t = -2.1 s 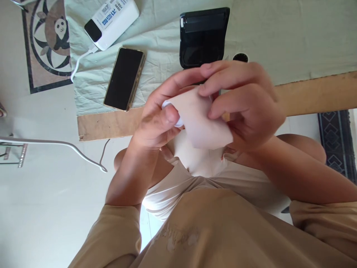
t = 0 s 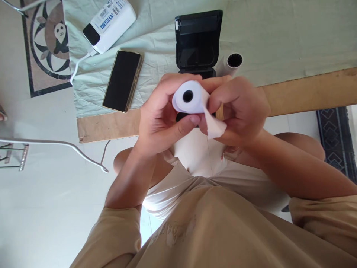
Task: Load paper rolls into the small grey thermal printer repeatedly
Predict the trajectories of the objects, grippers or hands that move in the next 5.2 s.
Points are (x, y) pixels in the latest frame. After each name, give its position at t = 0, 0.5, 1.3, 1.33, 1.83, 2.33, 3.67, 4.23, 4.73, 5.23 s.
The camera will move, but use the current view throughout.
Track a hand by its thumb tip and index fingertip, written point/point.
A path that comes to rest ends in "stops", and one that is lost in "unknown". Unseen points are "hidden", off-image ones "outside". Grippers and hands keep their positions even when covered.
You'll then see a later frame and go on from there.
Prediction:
small grey thermal printer: (196, 76) (196, 76) (196, 76) (196, 76) (196, 76) (196, 76) (191, 91) (193, 88) (194, 85) (198, 89)
thick white paper roll with narrow core: (190, 98) (179, 93) (189, 93) (188, 93) (181, 98) (192, 103) (209, 83) (232, 35) (227, 16) (202, 69)
left hand: (203, 125)/(207, 77) (199, 105)/(190, 82) (206, 110)/(194, 76) (207, 111)/(193, 76) (208, 125)/(181, 73) (220, 106)/(201, 68) (174, 84)/(174, 88) unknown

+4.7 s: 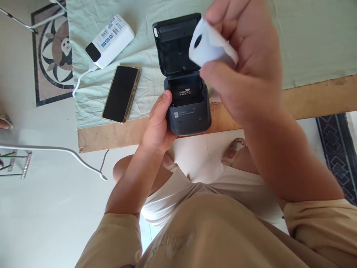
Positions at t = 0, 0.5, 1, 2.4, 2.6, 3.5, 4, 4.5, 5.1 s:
small grey thermal printer: (187, 100) (191, 105) (189, 105) (191, 109) (192, 110) (194, 108) stops
thick white paper roll with narrow core: (210, 46) (194, 86) (190, 98) (190, 134) (191, 135) (195, 132) stops
left hand: (167, 87)/(180, 93) (176, 90)/(179, 91) (167, 89)/(182, 93) (176, 106)/(185, 100) (180, 105)/(186, 103) (191, 103)/(189, 99) (174, 93)/(190, 100) (174, 95)/(185, 107) (173, 93)/(186, 99)
right hand: (207, 67)/(204, 38) (194, 89)/(188, 89) (188, 101)/(187, 107) (189, 108)/(184, 85) (189, 114)/(182, 89) (193, 114)/(186, 85) (193, 112)/(188, 86) (202, 103)/(193, 85) (194, 118)/(191, 82)

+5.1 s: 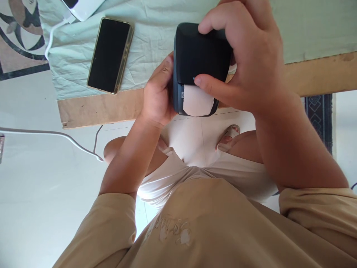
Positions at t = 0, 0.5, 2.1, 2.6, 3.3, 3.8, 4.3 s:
small grey thermal printer: (200, 69) (206, 77) (191, 65) (209, 56) (194, 63) (190, 62) (172, 62)
thick white paper roll with narrow core: (198, 100) (200, 107) (191, 89) (207, 68) (195, 70) (255, 23) outside
left hand: (174, 48)/(189, 59) (181, 42)/(192, 70) (172, 49)/(196, 54) (186, 53)/(198, 53) (174, 53)/(184, 53) (172, 54)/(184, 55) (154, 53)/(166, 25)
right hand: (199, 78)/(197, 33) (210, 100)/(210, 43) (207, 74)/(186, 29) outside (207, 72)/(203, 65) unknown

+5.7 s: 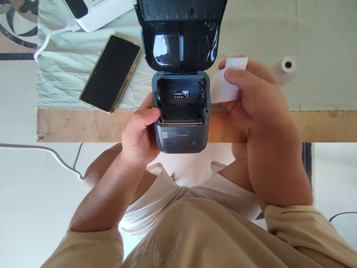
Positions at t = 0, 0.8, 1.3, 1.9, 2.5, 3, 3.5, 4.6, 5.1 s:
small grey thermal printer: (181, 106) (189, 108) (186, 110) (187, 109) (191, 109) (193, 105) (195, 112) stops
thin white paper roll with wide core: (228, 80) (244, 58) (205, 97) (190, 119) (196, 116) (195, 127) (193, 145) stops
left hand: (156, 105)/(176, 96) (169, 105)/(180, 94) (165, 103)/(180, 95) (160, 103)/(181, 99) (185, 133)/(167, 77) (188, 146)/(164, 70) (182, 115)/(184, 101) (183, 113)/(187, 102) (161, 96)/(181, 107)
right hand: (221, 70)/(220, 67) (239, 66)/(256, 34) (197, 113)/(195, 75) (196, 120)/(195, 134) (211, 102)/(207, 69) (213, 117)/(216, 102) (201, 130)/(199, 79) (200, 136)/(196, 78) unknown

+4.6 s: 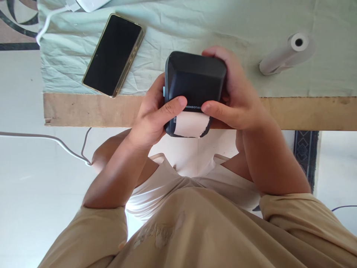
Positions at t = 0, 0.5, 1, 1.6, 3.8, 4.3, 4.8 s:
thick white paper roll with narrow core: (285, 54) (285, 54) (285, 54) hidden (284, 53) (305, 26) (249, 40)
thin white paper roll with wide core: (191, 123) (191, 124) (191, 121) (198, 91) (233, 69) stops
left hand: (183, 91)/(188, 82) (162, 75)/(181, 87) (167, 80)/(172, 97) (178, 91)/(188, 87) (172, 79)/(189, 80) (172, 81)/(185, 79) (173, 91)/(182, 71)

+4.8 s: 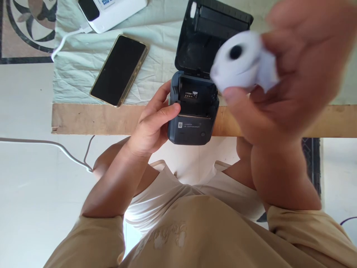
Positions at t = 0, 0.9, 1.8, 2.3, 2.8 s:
thick white paper roll with narrow core: (241, 63) (194, 99) (195, 109) (196, 115) (194, 129)
left hand: (175, 104)/(183, 86) (171, 104)/(184, 86) (183, 118)/(184, 88) (186, 125)/(183, 85) (187, 124)/(184, 98)
right hand: (223, 95)/(246, 43) (206, 99)/(196, 104) (201, 130)/(198, 124) (210, 107)/(215, 99) (207, 118)/(206, 115)

